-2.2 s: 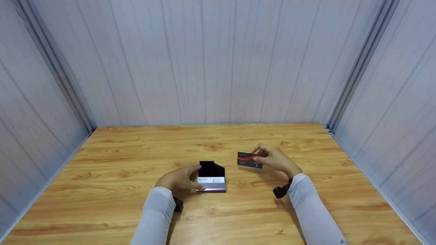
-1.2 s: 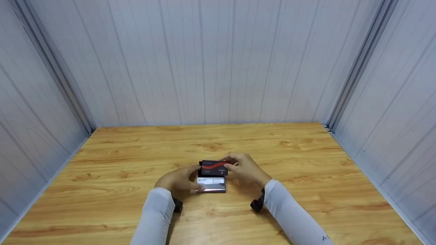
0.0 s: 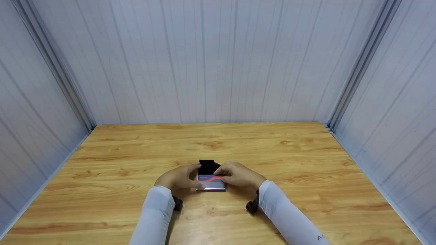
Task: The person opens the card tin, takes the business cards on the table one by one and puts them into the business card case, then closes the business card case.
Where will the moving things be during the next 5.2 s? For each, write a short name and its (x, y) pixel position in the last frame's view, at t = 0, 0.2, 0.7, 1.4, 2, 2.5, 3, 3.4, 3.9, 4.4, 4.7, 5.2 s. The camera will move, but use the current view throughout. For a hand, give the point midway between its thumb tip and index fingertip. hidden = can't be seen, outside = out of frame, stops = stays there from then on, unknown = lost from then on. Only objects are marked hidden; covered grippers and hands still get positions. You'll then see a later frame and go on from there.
right hand: (215, 176) (215, 176) (215, 180) (225, 181) (225, 181) (225, 181) (225, 181) (225, 181) (225, 181) (217, 182) (219, 183) (224, 183)

